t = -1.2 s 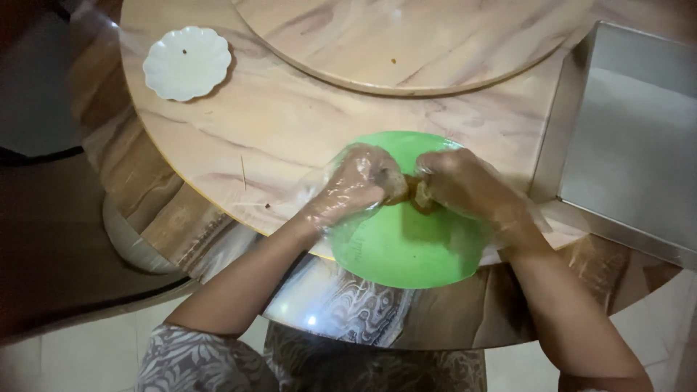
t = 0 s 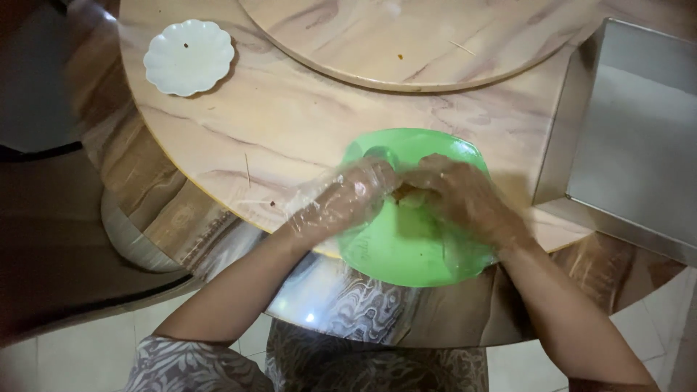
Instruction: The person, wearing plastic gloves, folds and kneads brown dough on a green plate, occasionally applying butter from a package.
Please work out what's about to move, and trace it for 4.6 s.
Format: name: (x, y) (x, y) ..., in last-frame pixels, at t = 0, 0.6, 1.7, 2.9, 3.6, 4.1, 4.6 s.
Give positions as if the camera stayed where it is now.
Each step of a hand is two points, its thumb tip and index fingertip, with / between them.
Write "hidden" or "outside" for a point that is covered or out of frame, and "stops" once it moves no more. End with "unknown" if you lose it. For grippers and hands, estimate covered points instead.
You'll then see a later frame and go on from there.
brown dough: (404, 193) (419, 218) (425, 224) (418, 231) (401, 213) (417, 224) (426, 254)
left hand: (389, 187)/(388, 189) (397, 207)/(409, 188) (402, 228)/(411, 212) (420, 219)/(413, 193) (392, 223)/(399, 216) (392, 241)/(390, 216) (443, 292)/(406, 245)
right hand: (422, 190)/(396, 183) (418, 236)/(406, 208) (444, 242)/(428, 201) (439, 225)/(427, 201) (427, 214)/(428, 227) (437, 249)/(443, 206) (432, 288)/(420, 204)

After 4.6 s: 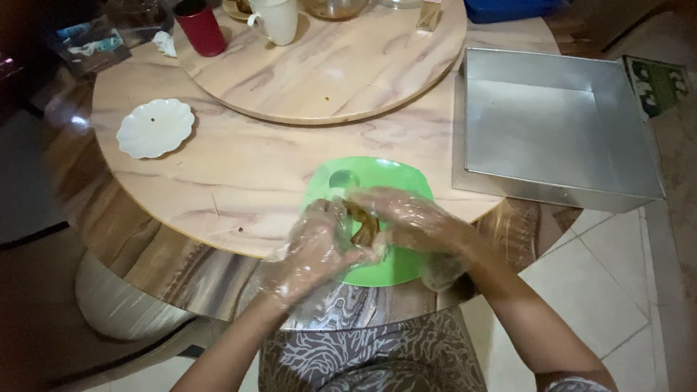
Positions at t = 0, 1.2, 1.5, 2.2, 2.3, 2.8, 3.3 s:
brown dough: (365, 225) (358, 208) (350, 205) (354, 209) stops
left hand: (380, 248)/(351, 225) (341, 214)/(348, 201) (342, 217)/(353, 196) (340, 216)/(346, 205) (342, 212)/(348, 201) (340, 211)/(340, 201) (341, 220)/(352, 205)
right hand: (375, 251)/(353, 189) (369, 221)/(358, 208) (369, 219)/(355, 200) (369, 202)/(368, 210) (366, 203)/(369, 207) (367, 213)/(359, 204) (371, 201)/(364, 202)

